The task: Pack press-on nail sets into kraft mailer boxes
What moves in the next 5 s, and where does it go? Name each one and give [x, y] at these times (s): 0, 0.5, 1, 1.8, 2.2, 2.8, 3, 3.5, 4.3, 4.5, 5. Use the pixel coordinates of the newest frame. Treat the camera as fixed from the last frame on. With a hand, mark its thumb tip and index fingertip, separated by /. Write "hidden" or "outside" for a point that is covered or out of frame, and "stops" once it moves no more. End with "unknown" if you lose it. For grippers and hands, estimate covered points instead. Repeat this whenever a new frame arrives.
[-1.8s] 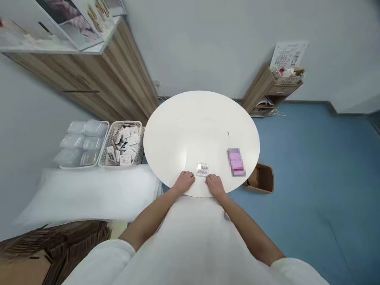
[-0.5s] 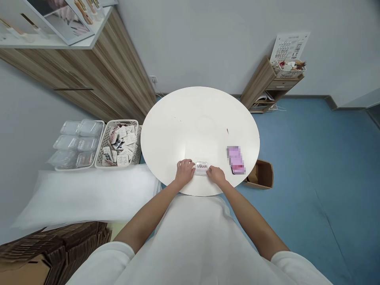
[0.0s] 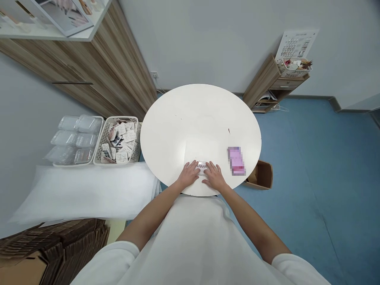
clear plastic case of press-on nails: [202, 166] [201, 176] [202, 169] [200, 164] [201, 165] [200, 166] [200, 165] [200, 165] [197, 163] [198, 163] [195, 164]
white foam wrapping sheet: [201, 158] [200, 165] [200, 161] [198, 160] [200, 162] [199, 162] [199, 161] [198, 161] [194, 159] stops
left hand: [197, 176]/[199, 173] [199, 183]/[200, 176] [200, 168]/[199, 168] [200, 176]/[204, 168] [198, 176]/[203, 168] [198, 178]/[205, 168] [198, 179]/[205, 168] [198, 179]/[205, 168] [202, 180]/[206, 171] [199, 180]/[205, 172] [189, 174]/[182, 163]
right hand: [204, 180]/[204, 174] [203, 183]/[203, 177] [203, 170]/[204, 167] [206, 161]/[208, 156] [213, 171]/[221, 167] [210, 162]/[214, 159] [210, 163]/[215, 157] [208, 159]/[211, 160] [205, 161]/[202, 160] [206, 166]/[202, 161] [203, 169]/[198, 161]

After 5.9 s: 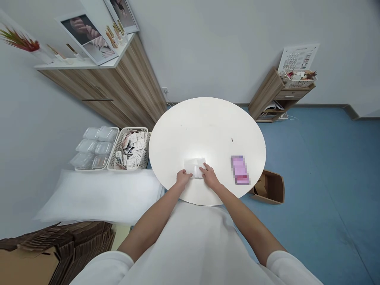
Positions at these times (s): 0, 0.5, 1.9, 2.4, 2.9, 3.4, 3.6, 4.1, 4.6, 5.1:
clear plastic case of press-on nails: [198, 172] [198, 172] [198, 173] [198, 183] [197, 169] [197, 169] [198, 169] [199, 168] [195, 168] [169, 152]
white foam wrapping sheet: [195, 168] [198, 168] [198, 169] [198, 180] [197, 168] [197, 169] [198, 169] [199, 168] [195, 168] [169, 152]
left hand: [191, 174]/[188, 171] [196, 175]/[196, 173] [197, 181]/[200, 170] [191, 189]/[198, 180] [195, 172]/[193, 169] [194, 171]/[192, 171] [193, 171]/[192, 170] [193, 168]/[188, 170] [190, 170]/[189, 169] [164, 159]/[163, 154]
right hand: [205, 176]/[199, 168] [202, 177]/[198, 169] [200, 181]/[197, 168] [200, 192]/[197, 179] [199, 172]/[200, 170] [201, 169]/[202, 169] [205, 172]/[204, 169] [207, 167]/[208, 168] [200, 169]/[201, 167] [174, 157]/[175, 152]

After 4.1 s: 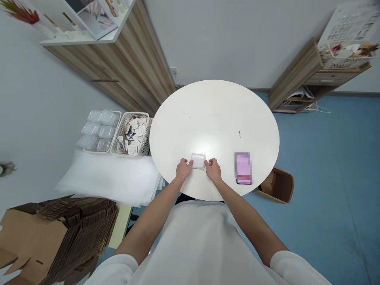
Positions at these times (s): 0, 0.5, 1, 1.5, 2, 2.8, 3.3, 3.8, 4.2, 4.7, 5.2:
clear plastic case of press-on nails: [198, 162] [194, 161] [169, 142] [163, 134] stops
white foam wrapping sheet: [198, 162] [194, 161] [169, 142] [163, 134] stops
kraft cardboard mailer box: [30, 245] [30, 245] [30, 245] [30, 245] [30, 245] [30, 245] [30, 245] [41, 241] [33, 244] [9, 257] [14, 251]
left hand: [192, 161]/[187, 162] [189, 163]/[188, 161] [163, 148]/[163, 143] [159, 140]/[158, 135] [158, 139]/[156, 135] [150, 198]/[153, 195] [55, 270]/[51, 264] outside outside outside [28, 280]/[30, 266]
right hand: [206, 162]/[208, 163] [199, 163]/[200, 160] [173, 147]/[175, 142] [167, 138]/[170, 133] [167, 137]/[174, 133] [172, 185]/[172, 183] [105, 218]/[97, 212] [53, 226]/[51, 222] [37, 235]/[44, 231] outside [6, 243]/[18, 236]

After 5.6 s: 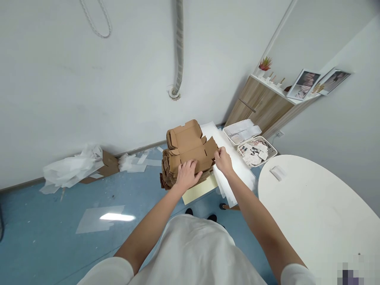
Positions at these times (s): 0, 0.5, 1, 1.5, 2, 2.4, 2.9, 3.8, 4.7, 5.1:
kraft cardboard mailer box: [191, 149] [191, 148] [197, 143] [261, 161] [323, 217] [310, 229] [311, 227] [301, 224] stops
left hand: [201, 172]/[198, 162] [202, 171]/[199, 160] [199, 166]/[192, 153] [233, 167]/[228, 151] [288, 196]/[289, 183] [293, 209]/[294, 198] [294, 216]/[298, 205] [280, 225]/[283, 229] [287, 232]/[310, 222] [286, 232]/[307, 223]
right hand: [217, 152]/[218, 153] [218, 149]/[219, 150] [226, 145]/[228, 145] [311, 182]/[312, 186] [376, 271]/[378, 276] [334, 274]/[336, 269] [323, 265]/[338, 265] [326, 233]/[324, 232] [328, 242]/[322, 237] [298, 242]/[313, 228]

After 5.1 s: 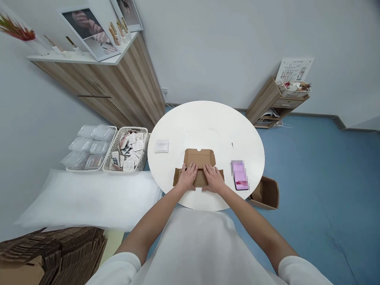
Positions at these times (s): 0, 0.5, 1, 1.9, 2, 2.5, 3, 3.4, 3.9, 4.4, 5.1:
left hand: [195, 190]/[200, 167] [178, 188]/[170, 174] [181, 180]/[181, 174] [184, 175]/[184, 175] [184, 176]/[184, 175] [185, 177]/[183, 173] [193, 187]/[194, 166] [199, 188]/[196, 166] [200, 188]/[197, 166] [200, 188]/[197, 166] [191, 183]/[191, 176]
right hand: [203, 189]/[203, 167] [202, 188]/[201, 167] [201, 187]/[200, 167] [199, 191]/[199, 167] [199, 192]/[198, 168] [199, 191]/[199, 167] [201, 191]/[200, 166] [223, 182]/[231, 172] [221, 175]/[219, 171] [215, 173]/[216, 170] [217, 177]/[218, 174]

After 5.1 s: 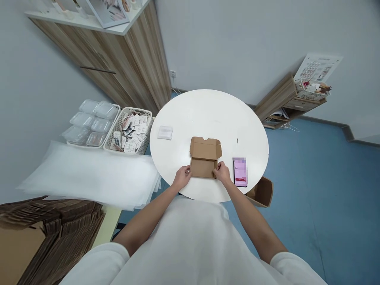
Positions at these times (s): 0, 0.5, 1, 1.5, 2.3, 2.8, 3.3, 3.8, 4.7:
kraft cardboard mailer box: [204, 158] [207, 158] [208, 158] [209, 159] [211, 159] [213, 157] stops
left hand: [191, 173]/[191, 166] [193, 173]/[195, 167] [195, 173]/[195, 166] [196, 173]/[196, 167] [198, 173]/[199, 166] [200, 169]/[198, 163] [187, 169]/[184, 165] [159, 139]/[155, 137] [163, 137]/[163, 136]
right hand: [217, 171]/[218, 168] [220, 171]/[220, 168] [218, 170]/[221, 166] [219, 168]/[221, 165] [221, 170]/[223, 162] [220, 166]/[228, 159] [231, 172]/[238, 162] [176, 149]/[179, 145] [174, 138]/[176, 136]

